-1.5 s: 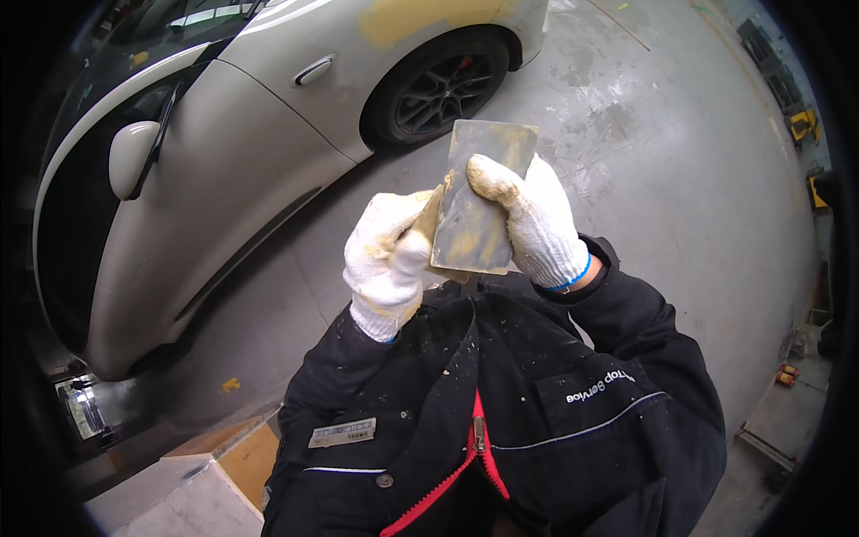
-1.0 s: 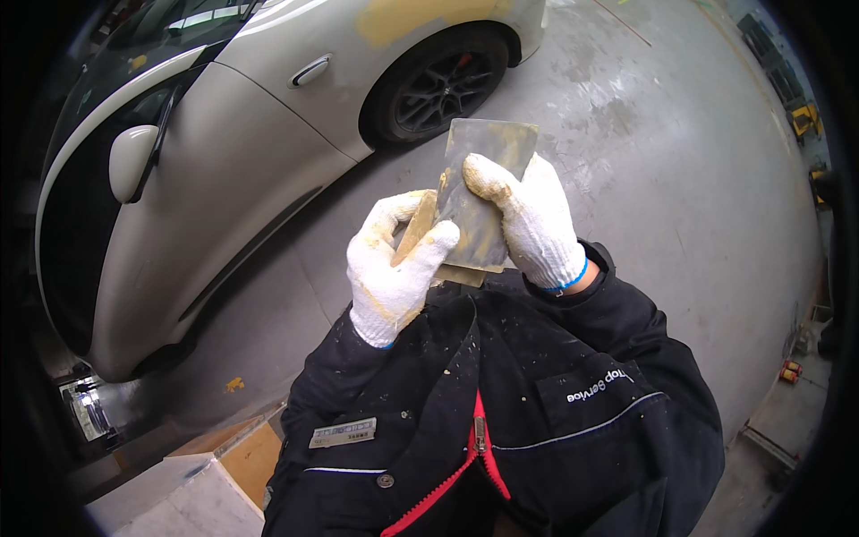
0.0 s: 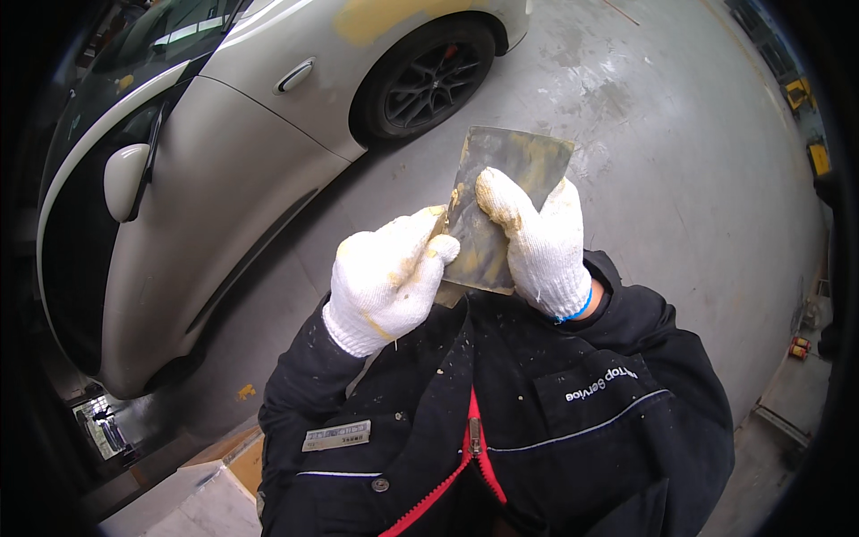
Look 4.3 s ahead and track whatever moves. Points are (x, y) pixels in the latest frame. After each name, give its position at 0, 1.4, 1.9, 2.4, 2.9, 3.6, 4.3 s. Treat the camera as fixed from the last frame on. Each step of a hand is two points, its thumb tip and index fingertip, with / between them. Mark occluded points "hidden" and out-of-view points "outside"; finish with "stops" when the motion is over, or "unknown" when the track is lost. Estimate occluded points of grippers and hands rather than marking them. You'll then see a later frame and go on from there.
gray metal putty scraper: (502, 209) (475, 175) (481, 179) (486, 155) (484, 179) (510, 157) (520, 174)
yellow putty-coated scraper: (438, 228) (332, 210) (418, 218) (398, 219) (406, 210) (457, 214) (444, 228)
left hand: (443, 242)/(442, 211) (251, 218)/(266, 187) (392, 248)/(392, 199) (382, 221)/(377, 205) (428, 224)/(405, 192) (449, 234)/(454, 189) (447, 265)/(446, 184)
right hand: (488, 179)/(477, 171) (482, 142)/(466, 145) (473, 147)/(457, 140) (503, 118)/(484, 114) (476, 170)/(471, 155) (489, 159)/(489, 145) (496, 188)/(490, 173)

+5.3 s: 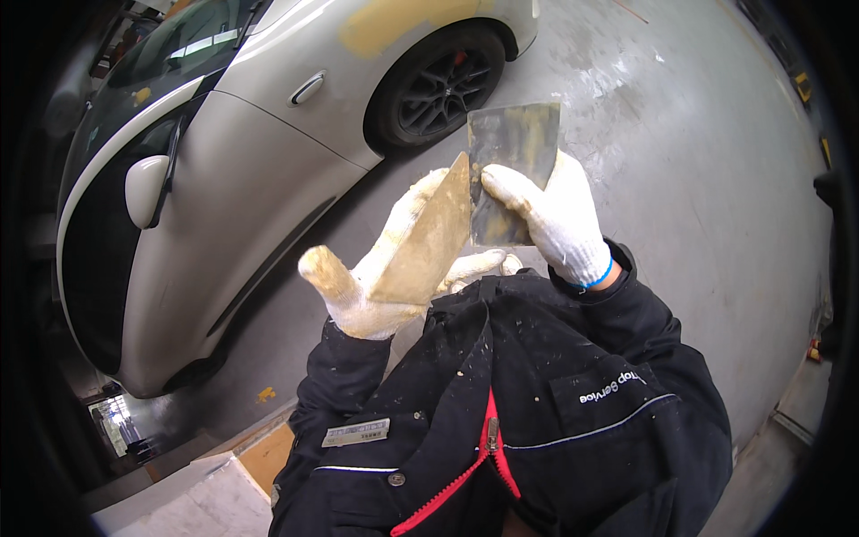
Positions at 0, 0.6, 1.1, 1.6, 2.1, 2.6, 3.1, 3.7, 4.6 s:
gray metal putty scraper: (510, 172) (445, 276) (442, 278) (435, 273) (425, 270) (434, 296) (435, 263) (518, 202) (615, 79)
yellow putty-coated scraper: (429, 239) (436, 241) (441, 249) (438, 251) (434, 254) (430, 257) (455, 244) (483, 229) hidden
left hand: (277, 258)/(442, 170) (484, 315)/(427, 204) (482, 312)/(446, 226) (467, 298)/(448, 232) (462, 295)/(445, 235) (486, 332)/(430, 223) (474, 285)/(457, 231) (523, 251)/(480, 171) (626, 101)/(630, 118)
right hand: (491, 175)/(485, 165) (457, 299)/(429, 258) (448, 291)/(437, 261) (445, 290)/(438, 257) (438, 289)/(435, 256) (454, 313)/(431, 275) (453, 278)/(455, 253) (519, 203)/(505, 190) (617, 76)/(608, 79)

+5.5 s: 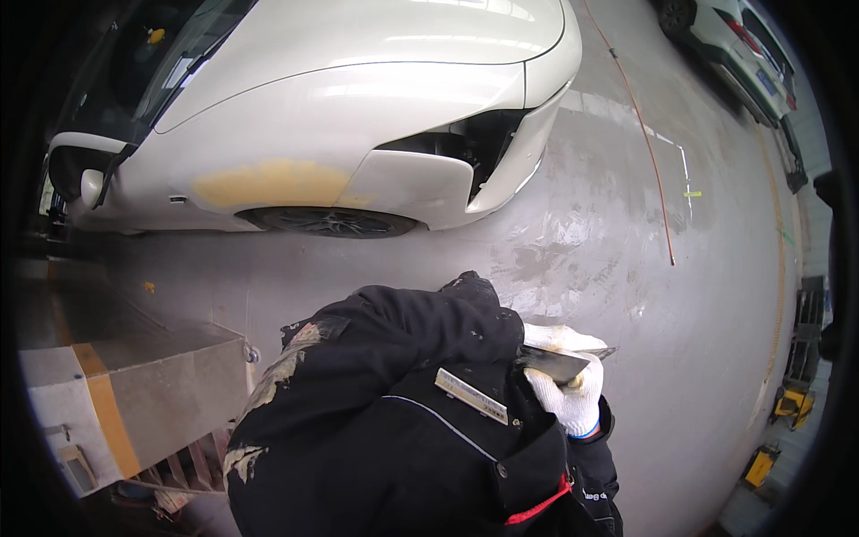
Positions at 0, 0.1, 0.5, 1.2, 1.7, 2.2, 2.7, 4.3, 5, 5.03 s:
gray metal putty scraper: (553, 364) (587, 329) (728, 258) (743, 147) (743, 99) (754, 101) (782, 133) (804, 157) stops
yellow putty-coated scraper: hidden hidden (691, 251) (737, 146) (752, 126) (761, 115) (766, 108) (803, 148) stops
left hand: (576, 338)/(590, 358) (599, 319)/(605, 338) (706, 239)/(712, 266) (740, 142)/(748, 156) (743, 107)/(746, 114) (747, 119)/(747, 128) (768, 107)/(766, 110) (803, 147)/(805, 146) stops
right hand: (531, 374)/(537, 356) (569, 342)/(573, 328) (725, 256)/(721, 255) (743, 148)/(740, 150) (746, 101)/(745, 103) (755, 100)/(752, 102) (781, 132)/(777, 131) (805, 157)/(803, 157) stops

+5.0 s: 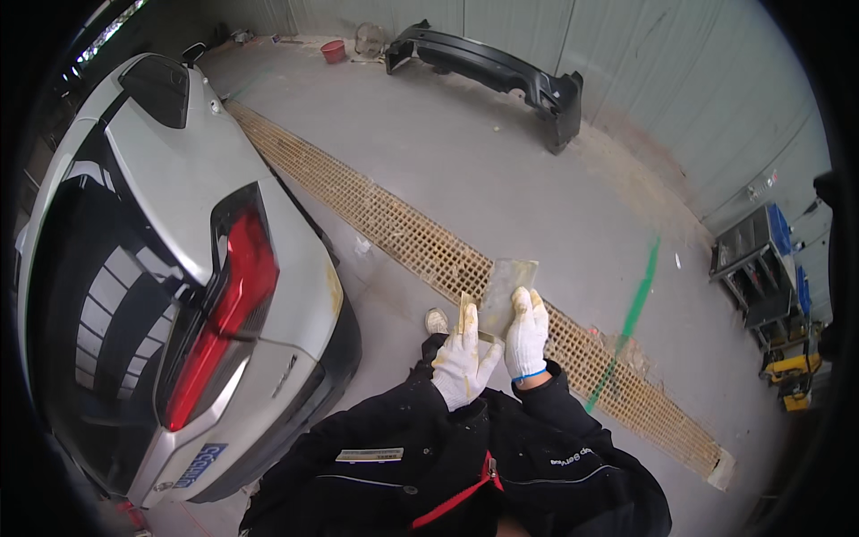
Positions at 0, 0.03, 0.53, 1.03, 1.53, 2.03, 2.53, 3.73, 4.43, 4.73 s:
gray metal putty scraper: (506, 297) (505, 278) (430, 136) (347, 83) (322, 49) (296, 32) (286, 24) (242, 29) (209, 33) (196, 46)
yellow putty-coated scraper: (466, 313) (462, 297) (448, 138) (365, 65) (340, 34) (311, 21) (299, 13) (246, 22) (217, 35) (204, 42)
left hand: (495, 347)/(469, 307) (487, 327)/(465, 292) (427, 147)/(427, 141) (341, 83)/(348, 84) (318, 46)/(323, 50) (286, 31)/(297, 32) (283, 22)/(291, 24) (241, 27)/(244, 29) (211, 31)/(207, 34) (195, 46)/(193, 49)
right hand: (524, 292)/(510, 289) (522, 274)/(509, 272) (443, 147)/(441, 164) (367, 65)/(364, 74) (345, 32)/(348, 35) (316, 15)/(315, 21) (303, 7)/(302, 10) (243, 23)/(244, 25) (215, 36)/(214, 37) (204, 42)/(202, 44)

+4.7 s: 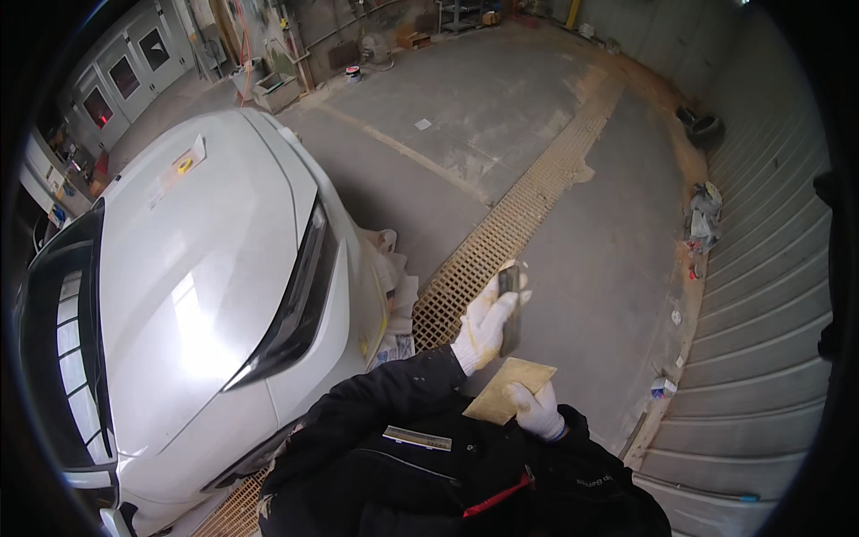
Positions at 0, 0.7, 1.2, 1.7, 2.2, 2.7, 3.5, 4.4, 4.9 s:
gray metal putty scraper: (510, 303) (461, 106) (490, 70) (442, 36) (429, 13) (441, 8) (420, 4) (442, 12) (428, 7)
yellow putty-coated scraper: (510, 391) (496, 114) (500, 45) (455, 28) (438, 15) (444, 3) hidden hidden hidden
long dark scraper with yellow edge: hidden hidden hidden (413, 34) (413, 34) (413, 34) (413, 34) (416, 35) (420, 15)
left hand: (509, 299)/(505, 268) (461, 98)/(455, 101) (484, 62)/(483, 74) (439, 31)/(440, 37) (426, 9)/(432, 15) (439, 6)/(439, 8) (425, 2)/(424, 3) (437, 20)/(441, 17) (420, 14)/(423, 13)
right hand: (517, 384)/(509, 366) (494, 118)/(489, 114) (499, 44)/(494, 47) (457, 25)/(451, 28) (438, 12)/(436, 15) (447, 0)/(443, 4) (433, 4)/(435, 7) (420, 30)/(421, 32) (415, 20)/(414, 23)

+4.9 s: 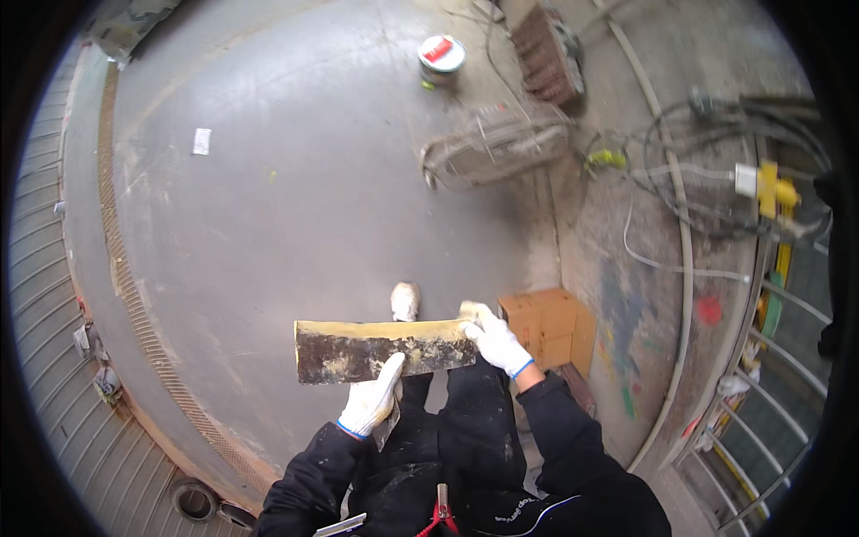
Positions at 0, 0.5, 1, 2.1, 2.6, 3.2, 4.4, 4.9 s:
gray metal putty scraper: (387, 422) (355, 272) hidden (245, 117) outside hidden hidden hidden
long dark scraper with yellow edge: (387, 350) (306, 188) (212, 118) (250, 58) (216, 18) hidden hidden hidden
white filler can with red item on lid: (440, 59) (440, 59) (440, 59) (472, 79) outside outside hidden hidden
left hand: (397, 355)/(400, 376) (364, 215)/(370, 192) (215, 142)/(223, 162) (261, 76)/(243, 108) (230, 12)/(221, 42) unknown
right hand: (458, 330)/(454, 315) (260, 68)/(266, 54) (454, 79)/(461, 87) (452, 87)/(454, 91) (495, 4)/(493, 6) outside unknown

